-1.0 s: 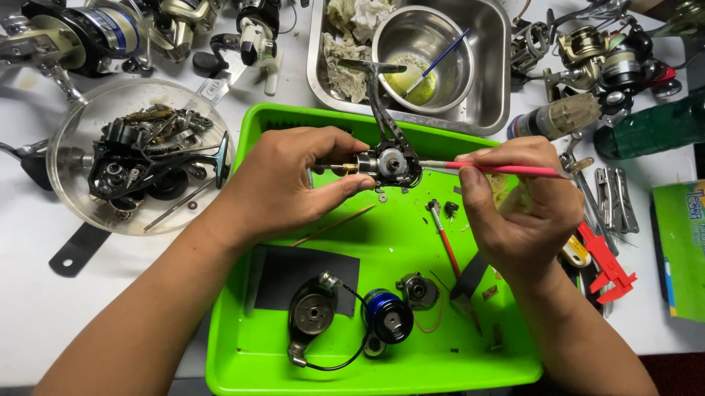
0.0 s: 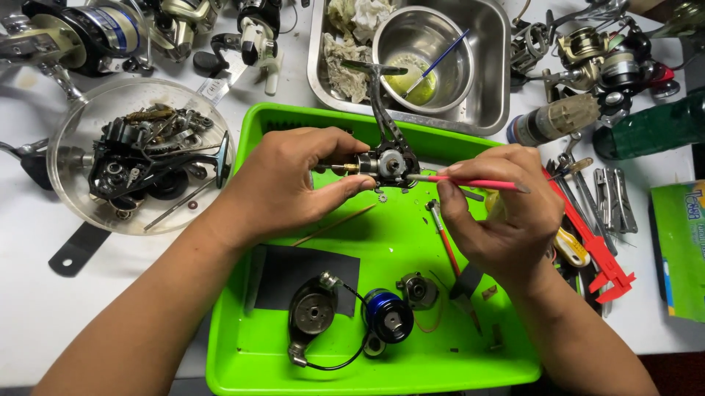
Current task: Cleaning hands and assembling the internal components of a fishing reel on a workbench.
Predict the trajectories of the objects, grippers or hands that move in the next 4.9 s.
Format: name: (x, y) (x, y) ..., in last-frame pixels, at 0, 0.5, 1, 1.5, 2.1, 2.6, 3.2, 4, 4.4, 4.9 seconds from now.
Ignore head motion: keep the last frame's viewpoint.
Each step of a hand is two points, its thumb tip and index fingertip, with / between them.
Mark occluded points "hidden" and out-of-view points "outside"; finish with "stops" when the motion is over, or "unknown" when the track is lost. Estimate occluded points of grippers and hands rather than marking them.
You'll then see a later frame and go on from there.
pink-handled paintbrush: (465, 183) (510, 179) (656, 169) (555, 198) (591, 189) (595, 150) (503, 145) (505, 164) (481, 181) (445, 186)
left hand: (371, 186)/(365, 156) (370, 186)/(366, 155) (366, 187)/(364, 156) (357, 184)/(354, 155) (366, 185)/(362, 153) (370, 187)/(367, 156) stops
right hand: (449, 172)/(461, 173) (490, 168)/(508, 170) (610, 157)/(645, 157) (548, 201)/(553, 205) (580, 186)/(589, 181) (572, 153)/(587, 139) (489, 147)/(497, 137) (488, 165)/(498, 156) (460, 174)/(473, 171) (432, 179)/(442, 178)

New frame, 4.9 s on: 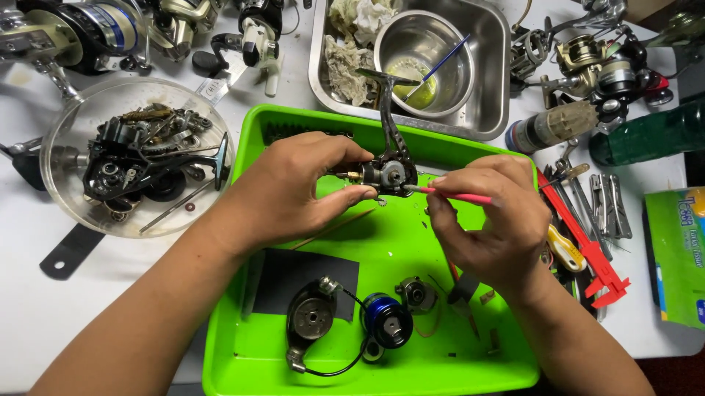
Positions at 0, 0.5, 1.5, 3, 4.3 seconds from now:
pink-handled paintbrush: (447, 194) (468, 184) (481, 178) (466, 206) (506, 252)
right hand: (434, 186)/(444, 185) (448, 180)/(459, 179) (463, 178)/(471, 172) (442, 193)/(449, 198) (500, 258)/(501, 251)

